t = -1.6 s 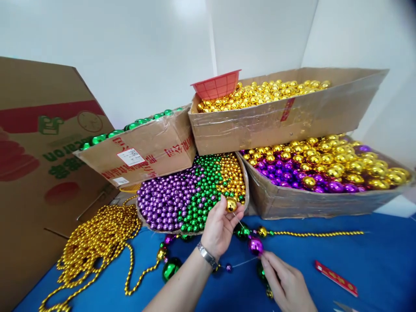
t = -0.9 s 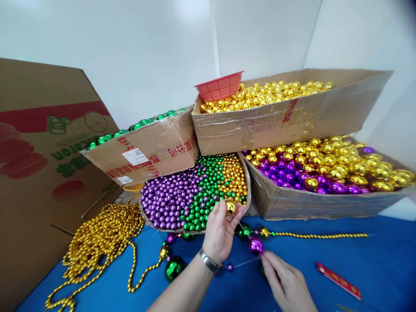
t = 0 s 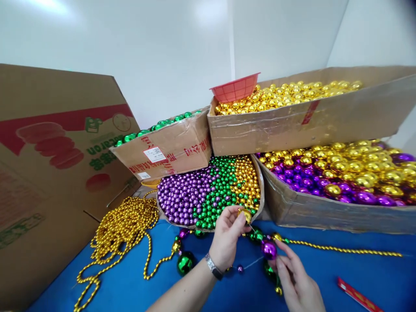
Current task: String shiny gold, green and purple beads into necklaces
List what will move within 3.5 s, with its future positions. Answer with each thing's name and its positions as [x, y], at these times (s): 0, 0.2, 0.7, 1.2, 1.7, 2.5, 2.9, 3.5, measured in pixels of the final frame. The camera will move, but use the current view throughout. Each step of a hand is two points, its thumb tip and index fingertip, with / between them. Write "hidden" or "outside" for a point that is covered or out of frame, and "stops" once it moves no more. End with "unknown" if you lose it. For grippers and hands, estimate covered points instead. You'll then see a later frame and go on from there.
long beading needle: [255, 231] [258, 232] [258, 233] [260, 233] [264, 230] [257, 237] [258, 238] [267, 268]
medium gold bead: [246, 217] [246, 217] [247, 218] [248, 219] [264, 227] [251, 229] [252, 232] [263, 261]
medium purple bead: [268, 250] [270, 251] [271, 251] [273, 252] [275, 254] [269, 253] [270, 255] [274, 281]
small purple bead: hidden hidden hidden hidden hidden [238, 206] [240, 211] [262, 255]
left hand: [243, 215]/[243, 210] [243, 214]/[242, 211] [247, 217]/[245, 213] [250, 218]/[245, 213] [247, 212]/[250, 201] [236, 202]/[240, 203] [240, 208]/[244, 207] [262, 245]/[263, 247]
right hand: [278, 262]/[278, 244] [281, 263]/[280, 245] [282, 264]/[280, 245] [285, 267]/[280, 248] [284, 259]/[278, 241] [281, 263]/[275, 245] [281, 265]/[275, 247] [280, 290]/[275, 263]

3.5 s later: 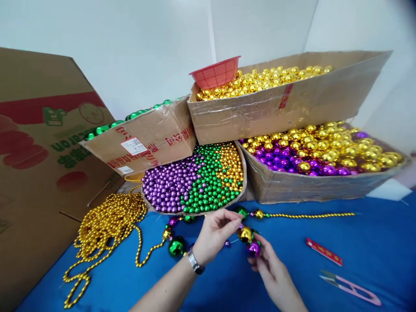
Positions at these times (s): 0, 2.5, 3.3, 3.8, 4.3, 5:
long beading needle: [248, 240] [329, 210] [243, 230] [235, 237] [233, 241] [244, 247]
medium gold bead: [246, 235] [252, 246] stops
medium purple bead: [254, 249] [235, 237] stops
small purple bead: [240, 227] [265, 243] stops
large green bead: hidden hidden hidden [209, 223] [205, 228] [233, 245]
right hand: [259, 255]/[255, 235] [320, 221]/[317, 209] [260, 268]/[252, 251] [259, 274]/[248, 259] [262, 270]/[250, 255] [259, 263]/[249, 254]

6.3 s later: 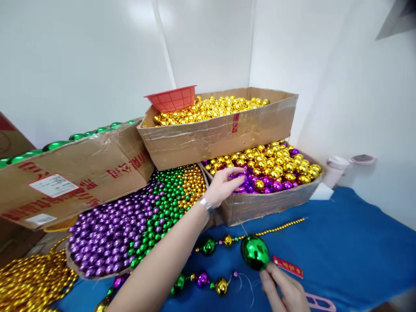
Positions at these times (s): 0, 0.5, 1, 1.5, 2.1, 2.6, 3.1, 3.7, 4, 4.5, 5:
long beading needle: [246, 235] [218, 253] [215, 256] [218, 254] [224, 250] [230, 230] [215, 244] [213, 249] [223, 257] [214, 234] [219, 239]
large green bead: [255, 252] [230, 271] [227, 272] [226, 266] [234, 269] [244, 261] [235, 272] [233, 271] [234, 268] [233, 257] [236, 259]
medium purple bead: [242, 179] [203, 229] [198, 235] [204, 244] [224, 249] [235, 239] [222, 251] [216, 252] [217, 252] [218, 238] [174, 217]
small green bead: hidden hidden hidden hidden hidden hidden hidden [197, 240] [205, 246] hidden hidden
left hand: [246, 179]/[248, 173] [197, 229]/[199, 223] [192, 234]/[193, 228] [203, 249]/[200, 237] [206, 267]/[204, 240] [152, 230]/[156, 225] [180, 220]/[185, 213] [194, 241]/[197, 232] [209, 249]/[207, 239] [195, 230]/[199, 224] [185, 219]/[180, 215]
right hand: [261, 276]/[259, 279] [244, 299]/[240, 301] [240, 300]/[233, 299] [241, 289]/[235, 276] [239, 282]/[240, 256] [248, 276]/[248, 251] [245, 284]/[243, 256] [245, 283]/[242, 256] [247, 280]/[243, 256] [246, 269]/[242, 247] [248, 271]/[244, 249]

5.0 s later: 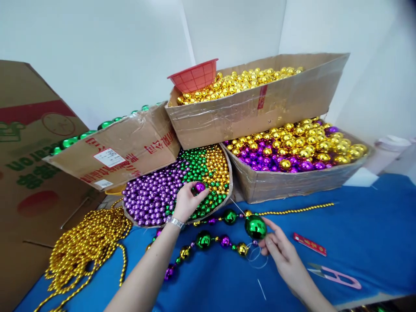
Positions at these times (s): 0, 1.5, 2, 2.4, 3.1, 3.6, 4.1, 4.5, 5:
long beading needle: [239, 209] [235, 208] [238, 210] [251, 222] [244, 234] [240, 229] [242, 227] [245, 230] [250, 225]
large green bead: [255, 227] [255, 226] [257, 227] [259, 234] [258, 255] stops
medium purple bead: [199, 188] [213, 177] stops
small gold bead: hidden [221, 193] [236, 207] [248, 218] hidden hidden hidden hidden hidden
left hand: [209, 189]/[204, 186] [220, 189]/[228, 192] [226, 194]/[230, 197] [244, 210]/[246, 215] [231, 212]/[244, 215] [224, 212]/[227, 208] [226, 212]/[228, 208] [238, 219]/[238, 213] [243, 214]/[239, 204]
right hand: [267, 236]/[263, 219] [269, 237]/[265, 218] [271, 238]/[267, 219] [272, 244]/[267, 225] [259, 251]/[253, 245] [257, 250]/[250, 244] [258, 249]/[250, 243] [258, 246]/[250, 238] [264, 240]/[256, 237]

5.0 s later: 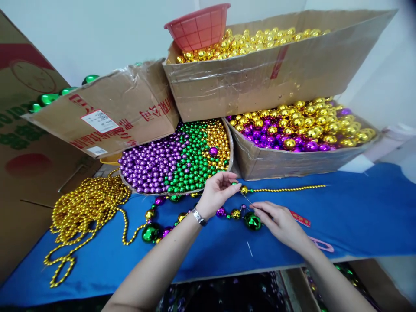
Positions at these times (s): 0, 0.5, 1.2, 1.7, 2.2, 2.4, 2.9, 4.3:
long beading needle: [246, 198] [243, 189] [236, 191] [234, 193] [235, 193] [235, 193] [235, 192] [235, 199]
medium purple bead: [213, 152] [213, 152] [210, 174] [212, 176] [212, 177] [212, 178] [211, 177] [222, 189]
left hand: [242, 186]/[238, 177] [209, 147]/[211, 146] [215, 178]/[215, 168] [213, 179]/[216, 171] [217, 181]/[217, 172] [219, 184]/[218, 174] [213, 178]/[215, 171] [227, 192]/[226, 184]

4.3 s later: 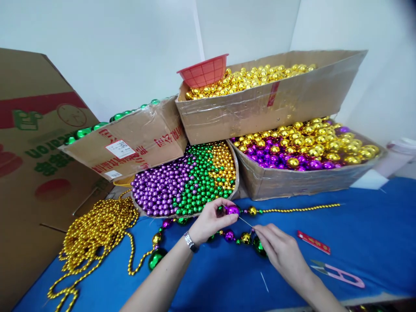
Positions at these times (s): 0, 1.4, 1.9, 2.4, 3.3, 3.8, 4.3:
gold, green and purple bead necklace: [212, 236] [210, 231] [210, 229] [212, 226] [240, 220] [280, 217] [239, 221]
long beading needle: [246, 222] [269, 223] [284, 216] [345, 200] [389, 230] [378, 236] [368, 242]
medium gold bead: [246, 237] hidden hidden hidden [248, 219] [268, 216] [252, 223]
medium purple bead: [229, 236] hidden [229, 233] [229, 228] [243, 223] [260, 217] [239, 221]
small purple bead: hidden hidden hidden hidden hidden [286, 220] [266, 229]
large green bead: [260, 245] [266, 241] [261, 249] [255, 247] [264, 235] [315, 223] [277, 225]
medium purple bead: [231, 211] [267, 222] hidden hidden [267, 232] [298, 217] [271, 212]
left hand: [237, 214]/[236, 205] [262, 211]/[264, 210] [281, 221]/[284, 226] [275, 218]/[278, 224] [269, 197]/[270, 204] [282, 157]/[286, 163] [286, 138]/[287, 145]
right hand: [262, 236]/[253, 229] [274, 231]/[269, 222] [288, 227]/[284, 219] [352, 189]/[347, 198] outside unknown

